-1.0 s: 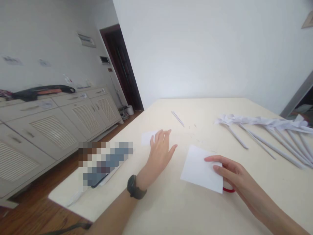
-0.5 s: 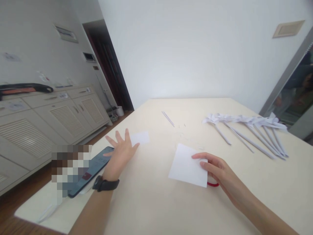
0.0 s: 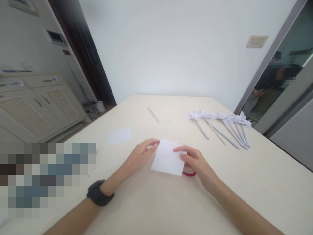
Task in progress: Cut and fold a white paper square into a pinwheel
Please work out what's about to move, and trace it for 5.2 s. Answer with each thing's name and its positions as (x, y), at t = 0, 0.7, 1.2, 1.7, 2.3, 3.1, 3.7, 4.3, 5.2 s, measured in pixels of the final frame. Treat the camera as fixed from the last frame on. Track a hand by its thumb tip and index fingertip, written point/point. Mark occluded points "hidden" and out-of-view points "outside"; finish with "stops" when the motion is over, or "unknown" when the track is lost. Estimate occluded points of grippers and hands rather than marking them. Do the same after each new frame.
white paper square: (169, 157) (165, 157) (169, 165) (166, 158) (164, 161) (165, 159) (167, 161) (169, 165) (163, 167)
left hand: (157, 145)/(163, 143) (164, 157)/(165, 153) (166, 161)/(167, 158) (165, 157)/(165, 155) (163, 157)/(164, 151) (164, 157)/(167, 150) (166, 162)/(169, 149) (168, 162)/(168, 157) (168, 163)/(174, 158)
right hand: (180, 154)/(175, 153) (192, 172)/(186, 155) unknown

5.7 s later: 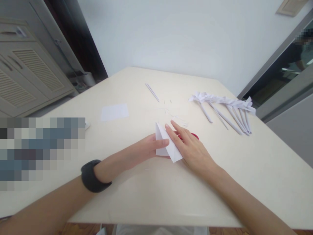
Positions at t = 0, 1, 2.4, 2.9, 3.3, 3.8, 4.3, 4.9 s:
white paper square: (167, 145) (169, 148) (181, 149) (181, 149) (180, 146) (176, 138) (179, 141) (179, 141)
left hand: (176, 140)/(184, 136) (173, 137)/(182, 138) (169, 146)/(172, 148) (167, 151)/(170, 149) (167, 147)/(167, 148) (168, 147)/(166, 148) (172, 151)/(166, 154) (170, 147)/(163, 150)
right hand: (176, 146)/(167, 127) (171, 150)/(170, 149) (174, 146)/(174, 146) (174, 146)/(176, 149) (174, 146)/(173, 144) (175, 147)/(173, 146) (174, 149)/(176, 150) (182, 140)/(187, 144)

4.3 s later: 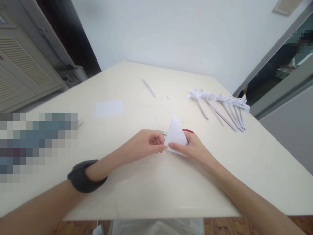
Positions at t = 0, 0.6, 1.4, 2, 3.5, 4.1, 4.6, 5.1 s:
white paper square: (176, 136) (175, 137) (177, 147) (178, 155) (170, 125) (174, 135) (174, 138) (173, 144)
left hand: (168, 147)/(162, 150) (167, 143)/(160, 146) (166, 151)/(161, 154) (165, 156)/(160, 159) (164, 133)/(160, 137) (168, 141)/(172, 130) (168, 146)/(174, 126) (168, 160)/(178, 135)
right hand: (171, 145)/(172, 146) (179, 135)/(184, 140) (176, 136)/(180, 138) (182, 127)/(185, 137) (179, 132)/(177, 131) (181, 131)/(177, 138) (180, 132)/(175, 141) (179, 136)/(175, 144)

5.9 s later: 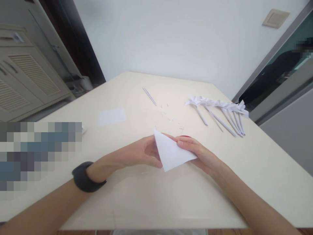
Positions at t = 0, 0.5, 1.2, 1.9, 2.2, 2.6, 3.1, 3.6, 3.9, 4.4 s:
white paper square: (171, 152) (164, 160) (153, 149) (162, 147) (164, 149) (166, 146) (165, 146) (166, 145) (166, 145) (164, 148)
left hand: (166, 166)/(178, 141) (169, 150)/(168, 147) (155, 135)/(154, 136) (164, 141)/(161, 134) (166, 144)/(166, 136) (166, 145)/(167, 136) (166, 144)/(167, 138) (164, 144)/(167, 139) (165, 144)/(167, 140) (167, 145)/(167, 141)
right hand: (178, 142)/(174, 149) (173, 146)/(167, 149) (164, 166)/(163, 139) (170, 148)/(169, 145) (173, 145)/(171, 145) (178, 140)/(178, 143) (177, 140)/(178, 144) (177, 139)/(178, 144) (177, 140)/(177, 144) (175, 143)/(176, 147)

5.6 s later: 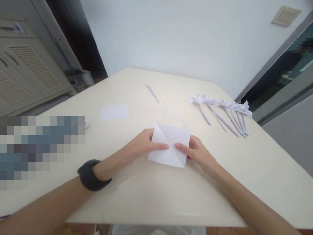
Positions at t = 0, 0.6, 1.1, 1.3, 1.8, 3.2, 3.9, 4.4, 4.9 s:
white paper square: (170, 146) (174, 142) (173, 143) (172, 138) (169, 141) (170, 145) (171, 144) (171, 145) (173, 146)
left hand: (171, 146)/(172, 137) (171, 146)/(174, 137) (168, 140)/(171, 138) (167, 134)/(172, 127) (167, 136)/(176, 135) (170, 154)/(175, 146) (171, 155)/(174, 148) (168, 155)/(173, 150) (167, 154)/(170, 153)
right hand: (177, 143)/(174, 142) (182, 138)/(177, 138) (181, 140)/(180, 141) (183, 138)/(179, 138) (187, 141)/(172, 134) (174, 147)/(180, 152) (174, 146)/(176, 152) (175, 144)/(178, 148) (177, 143)/(181, 147)

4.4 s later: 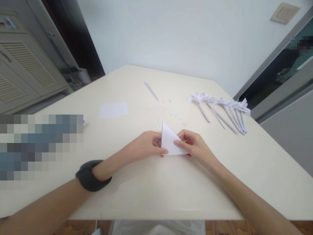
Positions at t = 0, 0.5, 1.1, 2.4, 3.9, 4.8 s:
white paper square: (172, 142) (173, 144) (176, 139) (177, 150) (179, 140) (172, 137)
left hand: (169, 152)/(173, 147) (168, 151)/(170, 150) (168, 135)/(166, 137) (169, 145)/(168, 143) (168, 131)/(173, 136) (175, 141)/(176, 137)
right hand: (176, 141)/(179, 145) (177, 141)/(181, 144) (179, 139)/(188, 144) (184, 133)/(187, 140) (184, 133)/(188, 144) (182, 136)/(177, 140)

